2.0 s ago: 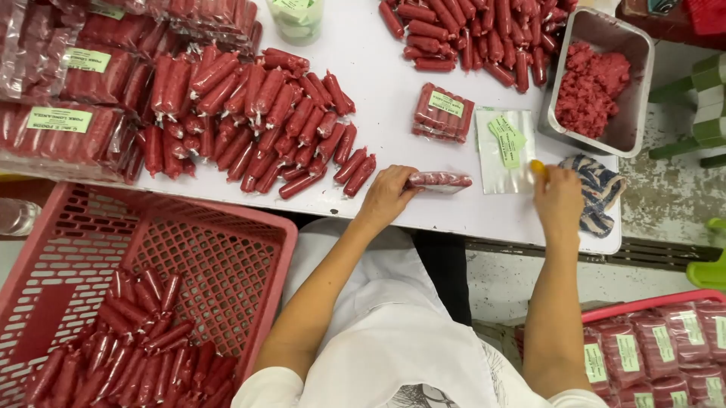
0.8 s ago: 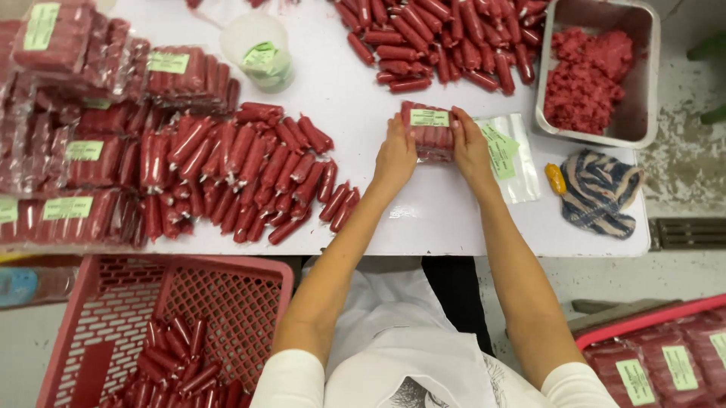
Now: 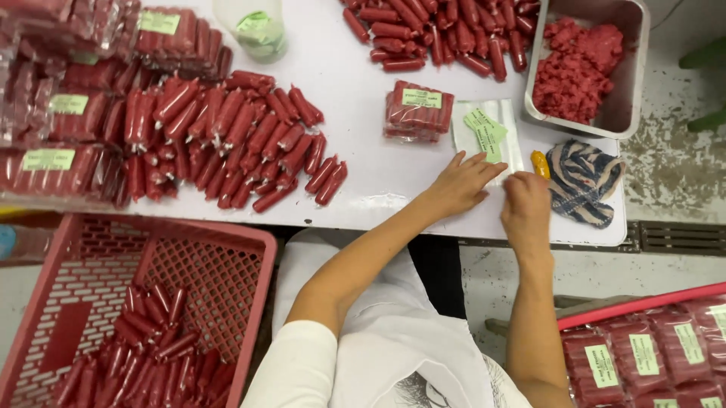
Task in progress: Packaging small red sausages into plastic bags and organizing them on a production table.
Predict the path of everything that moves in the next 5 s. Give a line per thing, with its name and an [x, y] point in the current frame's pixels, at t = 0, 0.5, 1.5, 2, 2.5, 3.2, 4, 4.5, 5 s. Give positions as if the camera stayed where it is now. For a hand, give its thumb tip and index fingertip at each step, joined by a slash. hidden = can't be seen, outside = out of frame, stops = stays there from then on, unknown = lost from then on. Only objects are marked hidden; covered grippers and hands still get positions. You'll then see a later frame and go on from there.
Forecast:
clear plastic bag: hidden [438, 211] [267, 253] [263, 240] [347, 172] [329, 178] [391, 192] [376, 201] [377, 201]
bunch of red sausages: hidden hidden [291, 160] [360, 157] [413, 178] [388, 195] [393, 189] [374, 199] [374, 199]
left hand: [485, 195]/[504, 166] [438, 192]/[426, 194] [303, 273]/[297, 273] [267, 240]/[267, 219] [381, 198]/[385, 197] [381, 174]/[380, 174] [425, 212]/[426, 200] [362, 208]/[363, 193] [364, 187]/[363, 181]
right hand: [510, 185]/[505, 186] [504, 183]/[502, 188] [309, 156]/[294, 135] [378, 132]/[384, 130] [437, 164]/[430, 164] [396, 203]/[405, 182] [414, 222]/[410, 206] [407, 206]/[405, 180] [395, 224]/[387, 214]

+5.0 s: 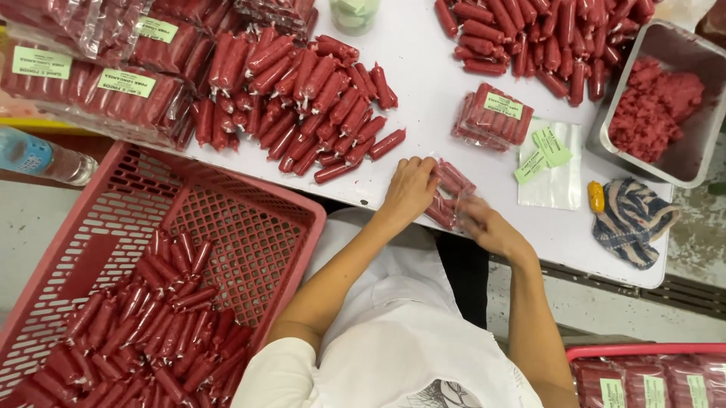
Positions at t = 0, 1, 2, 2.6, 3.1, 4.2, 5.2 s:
clear plastic bag: [451, 196] [455, 186] [446, 187] [445, 178] [436, 179] [451, 179] [451, 183]
bunch of red sausages: [449, 194] [450, 181] [445, 185] [444, 172] [434, 173] [452, 171] [452, 175]
single red sausage: [387, 144] [510, 221] [453, 203] hidden hidden hidden hidden
green paper label: hidden hidden hidden [538, 165] [538, 165] [538, 165] [551, 179]
left hand: [436, 179]/[434, 173] [515, 226]/[515, 208] [429, 176]/[432, 164] [446, 212]/[452, 204] [443, 224]/[447, 204] [466, 195]/[467, 190] [526, 194]/[523, 164]
right hand: [458, 223]/[450, 211] [521, 239]/[527, 223] [453, 201]/[453, 196] [460, 200]/[465, 186] [441, 216]/[442, 184] [493, 208]/[498, 198] [536, 205]/[536, 197]

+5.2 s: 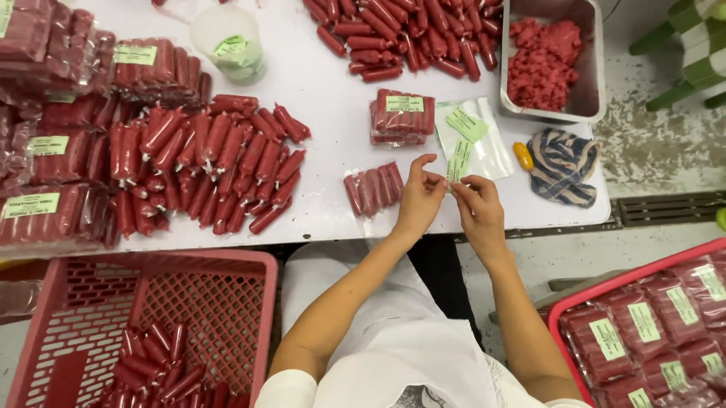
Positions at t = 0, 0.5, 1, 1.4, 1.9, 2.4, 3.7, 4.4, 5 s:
clear plastic bag: [375, 196] [376, 197] [386, 207] [388, 212] [389, 208] [411, 214] [359, 221] [409, 113] [398, 116]
bunch of red sausages: [373, 188] [372, 187] [378, 203] [380, 207] [385, 202] [390, 198] hidden hidden hidden
green paper label: [458, 163] [417, 257] [406, 232] [396, 211] [388, 203] hidden hidden [413, 103] [401, 107]
left hand: [444, 183]/[432, 158] [389, 235]/[387, 230] [403, 235]/[402, 231] [416, 244]/[423, 240] [383, 222]/[378, 215] [427, 201]/[433, 197] [363, 233]/[354, 210] [403, 95]/[386, 85] [382, 98]/[364, 101]
right hand: [457, 190]/[453, 183] [424, 256]/[424, 257] [426, 233]/[421, 232] [401, 218]/[401, 220] [399, 219]/[401, 211] [424, 249]/[418, 248] [359, 221]/[349, 205] [427, 100]/[435, 92] [416, 96]/[426, 91]

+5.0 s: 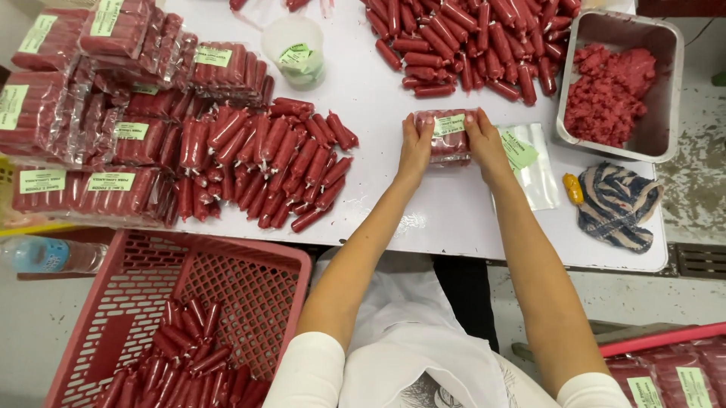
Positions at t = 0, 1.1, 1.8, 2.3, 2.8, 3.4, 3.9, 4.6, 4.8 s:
clear plastic bag: hidden hidden [490, 234] [344, 280] [352, 297] [377, 304] [366, 304] [356, 301] [352, 295]
bunch of red sausages: hidden hidden hidden hidden [342, 142] [366, 170] [349, 181] [322, 198] [351, 190]
left hand: [432, 115]/[413, 115] [514, 216]/[540, 190] [482, 214]/[464, 218] [343, 280]/[337, 270] [333, 297]/[332, 298] [360, 304]/[364, 298] [344, 301]/[353, 293] [331, 301]/[339, 292] [334, 298]/[339, 285]
right hand: [467, 115]/[477, 110] [529, 203]/[529, 201] [583, 226]/[582, 222] [344, 154]/[345, 140] [353, 141]/[348, 135] [373, 162]/[375, 153] [372, 183]/[367, 175] [327, 206]/[320, 196] [360, 183]/[362, 177]

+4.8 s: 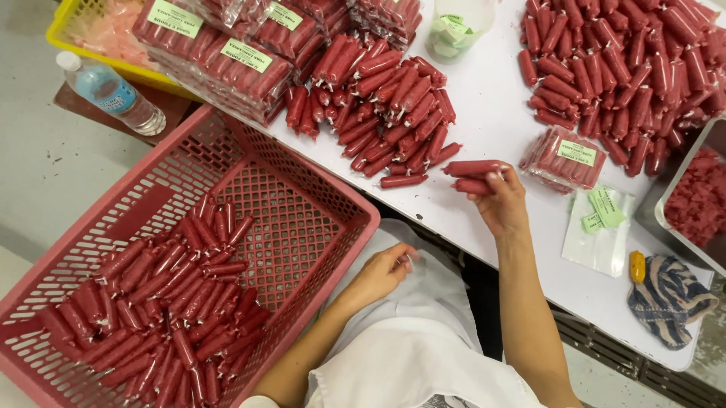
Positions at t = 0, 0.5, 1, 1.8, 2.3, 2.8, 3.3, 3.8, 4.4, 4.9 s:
clear plastic bag: [425, 272] [423, 264] [490, 225] [472, 201] [508, 212] [519, 233] [509, 229] [508, 230] [528, 233] [507, 228]
bunch of red sausages: [473, 177] [463, 171] [547, 225] [507, 241] [494, 216] [506, 238] [497, 227] [495, 226] stops
single red sausage: hidden hidden [448, 154] [448, 154] [448, 154] [448, 154] [448, 154] [499, 211] [571, 293] [522, 251]
left hand: [407, 267]/[415, 258] [407, 256]/[411, 252] [491, 240]/[494, 238] [505, 224]/[506, 222] [537, 250]/[536, 252] [513, 236]/[516, 226] [483, 215]/[483, 211] [473, 151]/[479, 143] [526, 212]/[525, 207] [483, 215]/[481, 208]
right hand: [487, 174]/[492, 170] [479, 181]/[472, 163] [573, 218]/[577, 218] [506, 247]/[519, 230] [508, 236]/[516, 220] [509, 247]/[519, 229] [502, 244]/[503, 233] [527, 261]/[520, 247] [578, 304]/[584, 295] [517, 246]/[522, 240]

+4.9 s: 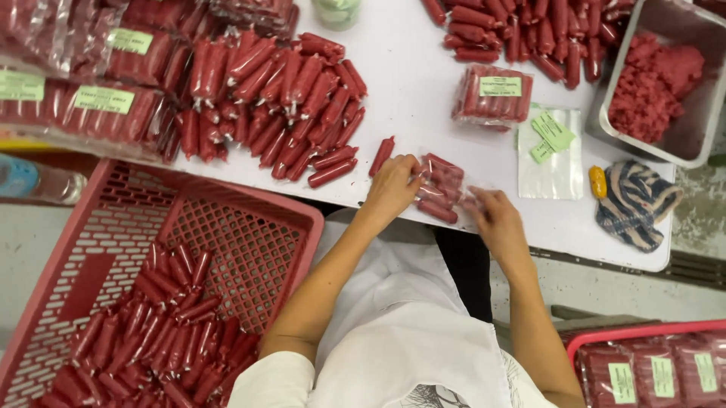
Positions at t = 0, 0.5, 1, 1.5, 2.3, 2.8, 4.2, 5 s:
clear plastic bag: [445, 189] [434, 188] [443, 191] [431, 190] [451, 180] [459, 187] [460, 200] [459, 189]
bunch of red sausages: [439, 187] [437, 172] [443, 177] [436, 177] [444, 165] [445, 170] [444, 192] [441, 182]
green paper label: hidden hidden hidden [552, 130] [552, 130] [548, 127] [456, 198] [458, 187]
left hand: [421, 181]/[418, 175] [468, 225]/[456, 192] [425, 229]/[427, 211] [441, 225]/[440, 212] [466, 180]/[472, 171] [450, 221]/[456, 216] [436, 204]/[443, 189] [456, 217]/[453, 209]
right hand: [463, 203]/[467, 194] [476, 232]/[494, 238] [444, 215]/[460, 179] [436, 213]/[443, 183] [475, 221]/[475, 211] [551, 138]/[566, 121] [458, 205]/[457, 213] [472, 204]/[469, 188]

